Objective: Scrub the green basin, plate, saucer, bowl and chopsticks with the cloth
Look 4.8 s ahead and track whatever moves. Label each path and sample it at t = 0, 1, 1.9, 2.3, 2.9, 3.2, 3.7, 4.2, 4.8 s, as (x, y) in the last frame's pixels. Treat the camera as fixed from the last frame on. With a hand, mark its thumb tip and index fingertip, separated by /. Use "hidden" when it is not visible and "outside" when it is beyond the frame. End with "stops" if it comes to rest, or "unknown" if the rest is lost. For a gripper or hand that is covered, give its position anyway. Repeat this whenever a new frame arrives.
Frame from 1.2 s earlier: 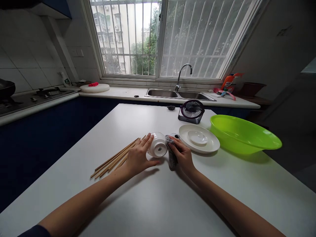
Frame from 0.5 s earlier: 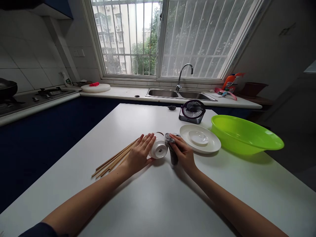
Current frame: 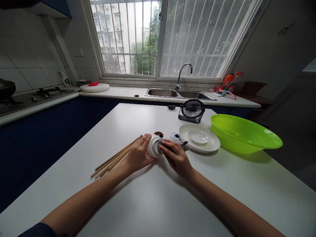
small white bowl: (155, 146) (154, 146) (154, 147) (152, 145) (156, 146) (152, 139) (150, 136) (151, 140) (154, 143)
grey cloth: (173, 147) (169, 152) (174, 147) (171, 142) (172, 144) (175, 150) (168, 158) (172, 162) (172, 162)
left hand: (155, 157)/(153, 136) (153, 154)/(154, 135) (155, 155)/(157, 137) (157, 156)/(151, 135) (158, 153)/(154, 136) (151, 139)/(151, 139) (143, 131)/(147, 134) (144, 130)/(151, 137) (145, 131)/(155, 137)
right hand: (165, 152)/(158, 146) (164, 149)/(160, 146) (163, 154)/(154, 150) (166, 156)/(155, 152) (172, 142)/(167, 136) (170, 140)/(167, 135) (162, 154)/(160, 153) (167, 144)/(163, 140) (168, 141)/(163, 142)

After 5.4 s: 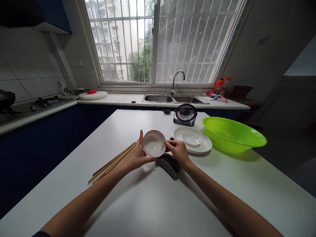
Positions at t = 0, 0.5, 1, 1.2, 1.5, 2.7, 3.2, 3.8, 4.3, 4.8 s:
small white bowl: (154, 144) (156, 142) (159, 138) (163, 136) (172, 132) (193, 132) (194, 133) (193, 134) stops
left hand: (156, 159)/(140, 129) (159, 157)/(149, 130) (162, 149)/(149, 129) (167, 145)/(155, 127) (176, 139)/(165, 125) (192, 137)/(186, 122) (193, 138)/(187, 123) (192, 135)/(185, 120) (159, 113)/(158, 110) (126, 138)/(125, 138)
right hand: (164, 141)/(163, 147) (166, 140)/(162, 138) (171, 142)/(166, 132) (175, 143)/(170, 131) (181, 138)/(178, 129) (194, 137)/(200, 131) (195, 138)/(201, 132) (196, 134)/(203, 132) (192, 133)/(194, 136) (165, 144)/(166, 145)

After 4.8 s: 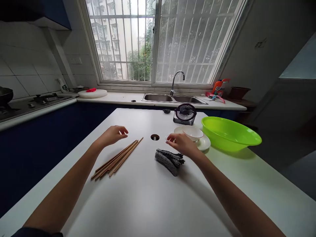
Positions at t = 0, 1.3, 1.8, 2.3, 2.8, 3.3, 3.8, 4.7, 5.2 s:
pair of wooden chopsticks: hidden (127, 157) (130, 158) (130, 158) (131, 157) (132, 156) (132, 155) (133, 145) (135, 144)
left hand: (128, 136)/(128, 135) (129, 152)/(123, 150) (128, 152)/(125, 152) (131, 158)/(126, 158) (132, 158)/(129, 158) (132, 159)/(130, 158) (129, 157)/(130, 158) (135, 148)/(132, 147) (137, 147)/(134, 147)
right hand: (167, 142)/(167, 143) (133, 153)/(130, 152) (135, 154)/(130, 152) (135, 154)/(132, 152) (137, 153)/(134, 153) (138, 152)/(136, 153) (138, 151)/(135, 154) (139, 138)/(141, 143) (138, 138)/(139, 140)

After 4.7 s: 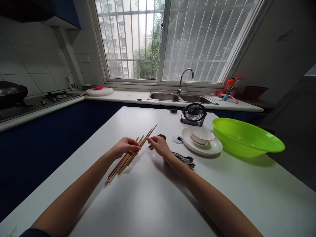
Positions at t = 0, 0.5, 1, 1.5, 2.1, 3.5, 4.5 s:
pair of wooden chopsticks: (140, 145) (143, 145) (142, 148) (143, 138) (164, 129) (194, 139) (195, 140)
left hand: (143, 149)/(139, 148) (144, 148)/(141, 148) (146, 149)/(144, 149) (147, 139)/(145, 139) (169, 131)/(166, 133) (195, 138)/(193, 138) (196, 139)/(193, 137)
right hand: (146, 138)/(148, 144) (145, 139)/(146, 141) (143, 141)/(144, 143) (150, 143)/(150, 145) (169, 147)/(168, 146) (198, 147)/(199, 152) (196, 146)/(200, 150)

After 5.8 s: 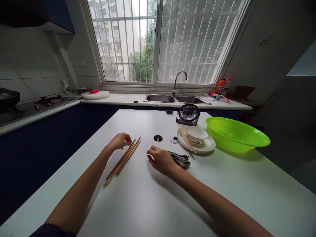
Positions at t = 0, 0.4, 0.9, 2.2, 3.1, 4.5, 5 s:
pair of wooden chopsticks: (127, 158) (127, 158) (128, 157) (133, 159) (132, 158) (152, 140) (172, 136)
left hand: (132, 145)/(131, 144) (131, 149)/(132, 148) (132, 149)/(133, 149) (139, 149)/(135, 149) (138, 148)/(135, 149) (150, 132)/(147, 131) (171, 132)/(166, 131)
right hand: (150, 156)/(149, 158) (132, 164)/(129, 162) (129, 172)/(123, 166) (133, 170)/(128, 168) (132, 172)/(127, 169) (157, 155)/(154, 155) (178, 150)/(174, 150)

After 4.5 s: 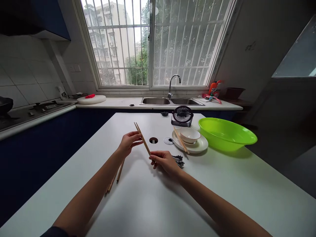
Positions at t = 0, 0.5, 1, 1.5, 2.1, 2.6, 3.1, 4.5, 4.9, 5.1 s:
pair of wooden chopsticks: (145, 142) (164, 138) (178, 137) (180, 137) (180, 137) (180, 137) (180, 138) (177, 141) stops
bunch of wooden chopsticks: (115, 176) (115, 176) (115, 176) (115, 176) (115, 176) (115, 176) (115, 176) (114, 165) stops
left hand: (143, 135)/(140, 133) (163, 133)/(159, 133) (176, 132)/(173, 131) (177, 135)/(176, 134) (179, 136)/(176, 134) (179, 136)/(178, 134) (176, 132)/(175, 129) (123, 157)/(121, 153) (124, 155)/(121, 153) (124, 154)/(121, 152)
right hand: (149, 156)/(147, 156) (170, 151)/(167, 151) (183, 146)/(181, 149) (185, 147)/(183, 147) (184, 146)/(184, 145) (184, 146)/(184, 143) (183, 145)/(183, 143) (119, 179)/(112, 176) (119, 182)/(111, 179) (120, 182)/(114, 179)

